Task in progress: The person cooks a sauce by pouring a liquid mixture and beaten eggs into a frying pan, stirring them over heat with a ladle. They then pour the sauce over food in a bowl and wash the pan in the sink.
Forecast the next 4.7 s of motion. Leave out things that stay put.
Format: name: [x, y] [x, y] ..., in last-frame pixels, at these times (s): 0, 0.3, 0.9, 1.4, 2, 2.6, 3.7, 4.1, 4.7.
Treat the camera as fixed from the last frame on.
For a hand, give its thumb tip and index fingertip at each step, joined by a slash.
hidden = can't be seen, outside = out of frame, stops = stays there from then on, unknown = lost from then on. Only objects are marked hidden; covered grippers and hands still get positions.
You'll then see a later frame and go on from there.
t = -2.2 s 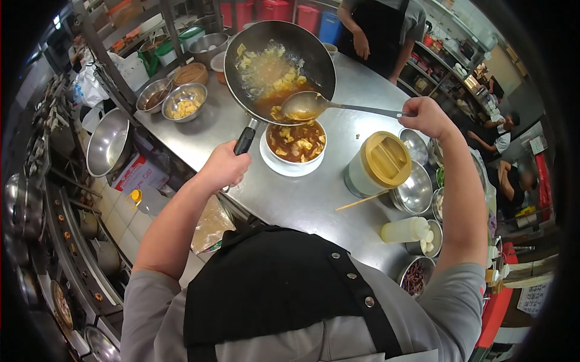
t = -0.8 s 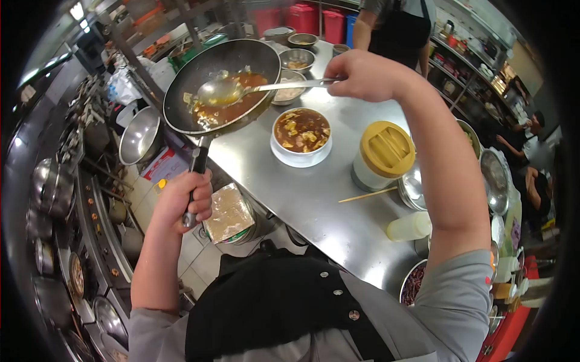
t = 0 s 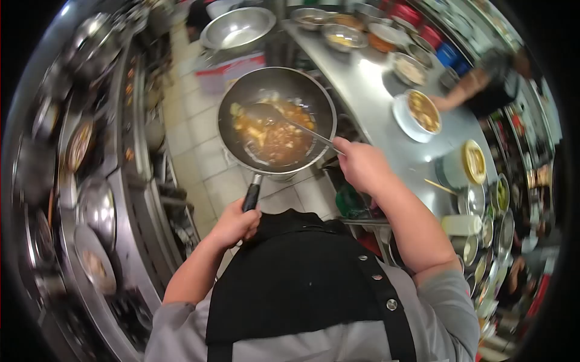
black frying pan: [276, 120] [236, 148] [191, 300] outside outside outside outside stops
long steel ladle: [295, 124] [262, 137] [219, 253] outside outside outside outside outside outside
left hand: [257, 215]/[255, 212] [234, 249]/[230, 247] [271, 361]/outside outside outside outside outside outside outside
right hand: [345, 158]/[338, 145] [310, 168]/[301, 156] [273, 281]/[250, 277] unknown

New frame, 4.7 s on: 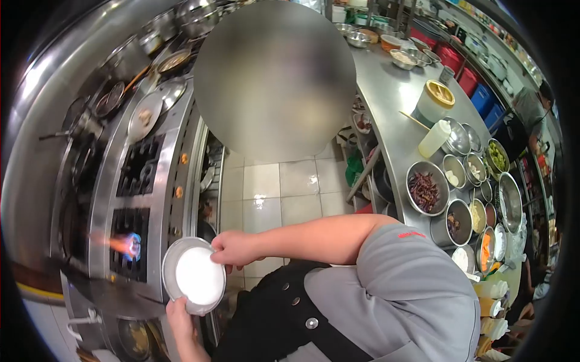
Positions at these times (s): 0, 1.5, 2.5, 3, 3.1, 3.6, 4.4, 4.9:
left hand: [180, 297]/[186, 292] [221, 186]/[218, 192] [331, 343]/[333, 342] outside outside outside outside outside
right hand: [212, 260]/[221, 264] [359, 53]/[358, 60] [82, 207]/[89, 218] [170, 257]/[175, 261] [173, 258]/[178, 261] [165, 270]/[167, 272] [162, 272]/[166, 274] [186, 271]/[191, 273]

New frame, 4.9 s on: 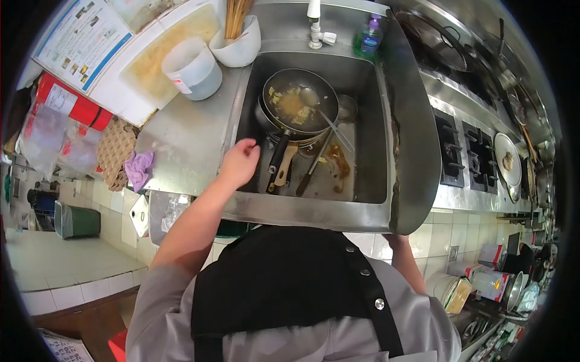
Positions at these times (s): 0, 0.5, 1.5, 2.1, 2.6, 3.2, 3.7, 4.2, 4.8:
left hand: [256, 148]/[253, 144] [267, 113]/[267, 121] [273, 135]/[273, 119] [175, 156]/[161, 144] stops
right hand: [399, 214]/[391, 213] [391, 274]/[385, 277] [380, 275]/[379, 277] [314, 117]/[313, 113] [319, 34]/[325, 31] [320, 36]/[327, 31] [310, 116]/[321, 123] [290, 155]/[302, 159] [339, 132]/[341, 129]

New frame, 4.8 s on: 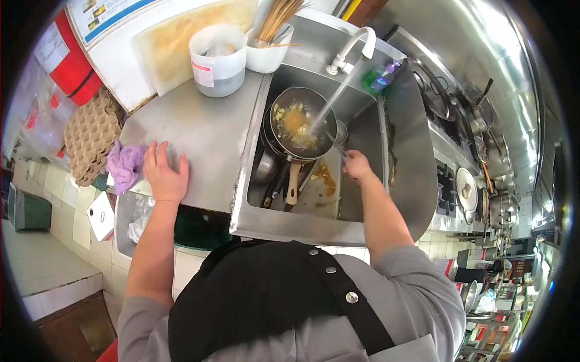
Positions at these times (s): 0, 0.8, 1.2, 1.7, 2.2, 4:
long steel ladle: [330, 138] [308, 137] [323, 128] [310, 133] [321, 149] hidden
left hand: [181, 157]/[165, 142] [182, 157]/[166, 142] [182, 157]/[166, 142] [182, 158]/[167, 142] [182, 157]/[165, 142] [178, 167]/[169, 167]
right hand: [344, 158]/[344, 155] [328, 159]/[324, 150] [340, 150]/[335, 137] [324, 147]/[320, 137] [349, 173]/[341, 160] [385, 281]/[386, 273]

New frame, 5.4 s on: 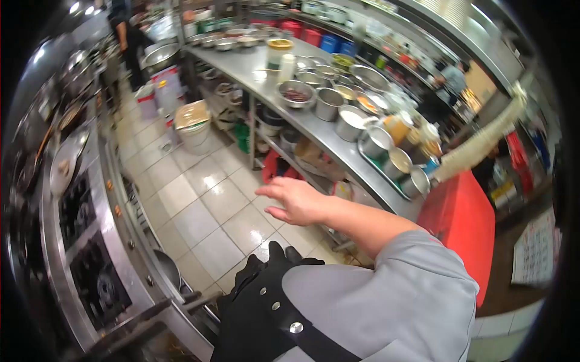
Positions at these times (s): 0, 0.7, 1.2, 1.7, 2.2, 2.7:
pale yellow towel: [480, 145] [487, 163] [490, 171] [469, 145] [480, 141] [480, 141]

